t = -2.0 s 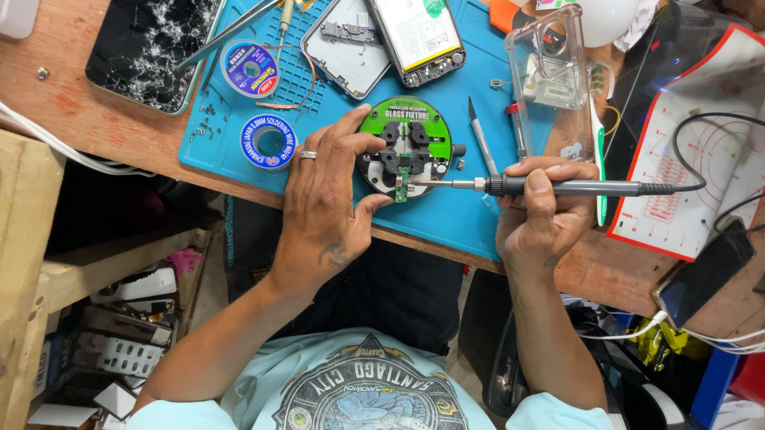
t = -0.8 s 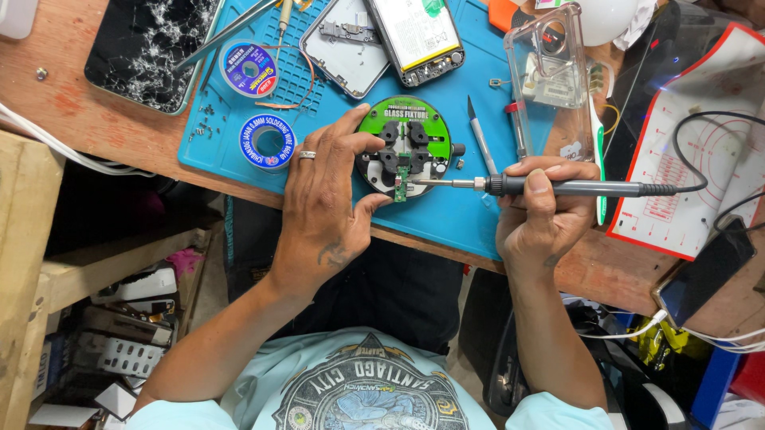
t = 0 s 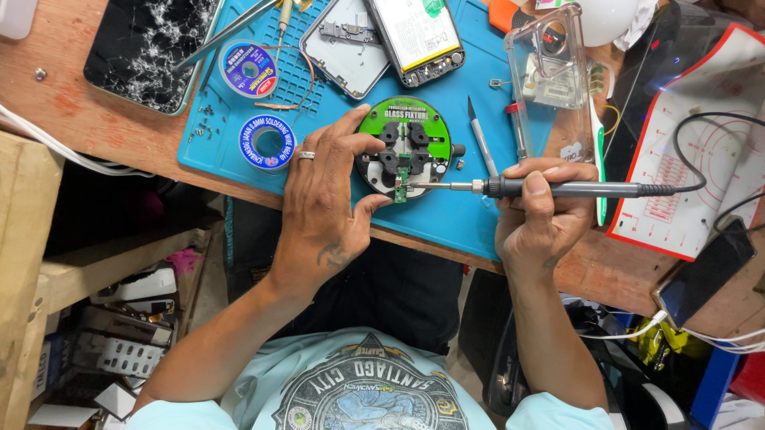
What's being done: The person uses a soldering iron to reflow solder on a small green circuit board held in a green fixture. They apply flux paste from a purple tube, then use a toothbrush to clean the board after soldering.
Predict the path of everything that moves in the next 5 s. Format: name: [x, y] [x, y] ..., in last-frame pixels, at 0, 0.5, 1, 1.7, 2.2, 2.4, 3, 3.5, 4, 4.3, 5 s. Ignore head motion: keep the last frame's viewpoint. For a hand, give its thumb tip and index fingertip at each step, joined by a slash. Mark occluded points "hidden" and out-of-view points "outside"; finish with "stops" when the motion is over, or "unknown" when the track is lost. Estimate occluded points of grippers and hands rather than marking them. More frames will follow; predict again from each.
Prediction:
grey soldering iron: [540, 189] [540, 187] [542, 187] [541, 187] [540, 189] [542, 190] [545, 192] [542, 191] [541, 190] [540, 184] [566, 232]
right hand: [536, 176]/[552, 177] [535, 176]/[553, 174] [539, 175]/[553, 175] [535, 175]/[554, 173] [535, 176]/[552, 177] [535, 176]/[553, 176] [539, 180]/[555, 182] [536, 178]/[552, 180] [536, 178]/[550, 180] [536, 173]/[553, 168] [549, 234]/[578, 219]

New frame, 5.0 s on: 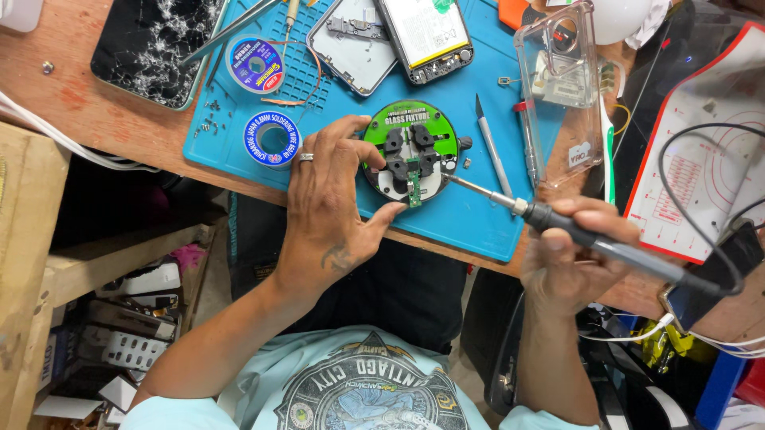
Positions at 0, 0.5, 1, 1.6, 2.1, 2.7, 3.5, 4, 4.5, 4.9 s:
grey soldering iron: [574, 232] [505, 281] [494, 289] [485, 281] [491, 277] [496, 276] [499, 274] [499, 273] [503, 267] [503, 265]
left hand: [399, 209]/[375, 161] [403, 212]/[390, 131] [405, 208]/[377, 170] stops
right hand: [556, 233]/[586, 219] [490, 280]/[521, 276] [477, 281]/[503, 281] [470, 277]/[496, 280] [478, 275]/[503, 273] [482, 274]/[507, 272] [487, 275]/[509, 269] [487, 268]/[510, 267] [490, 262]/[514, 263] [490, 258]/[514, 259]

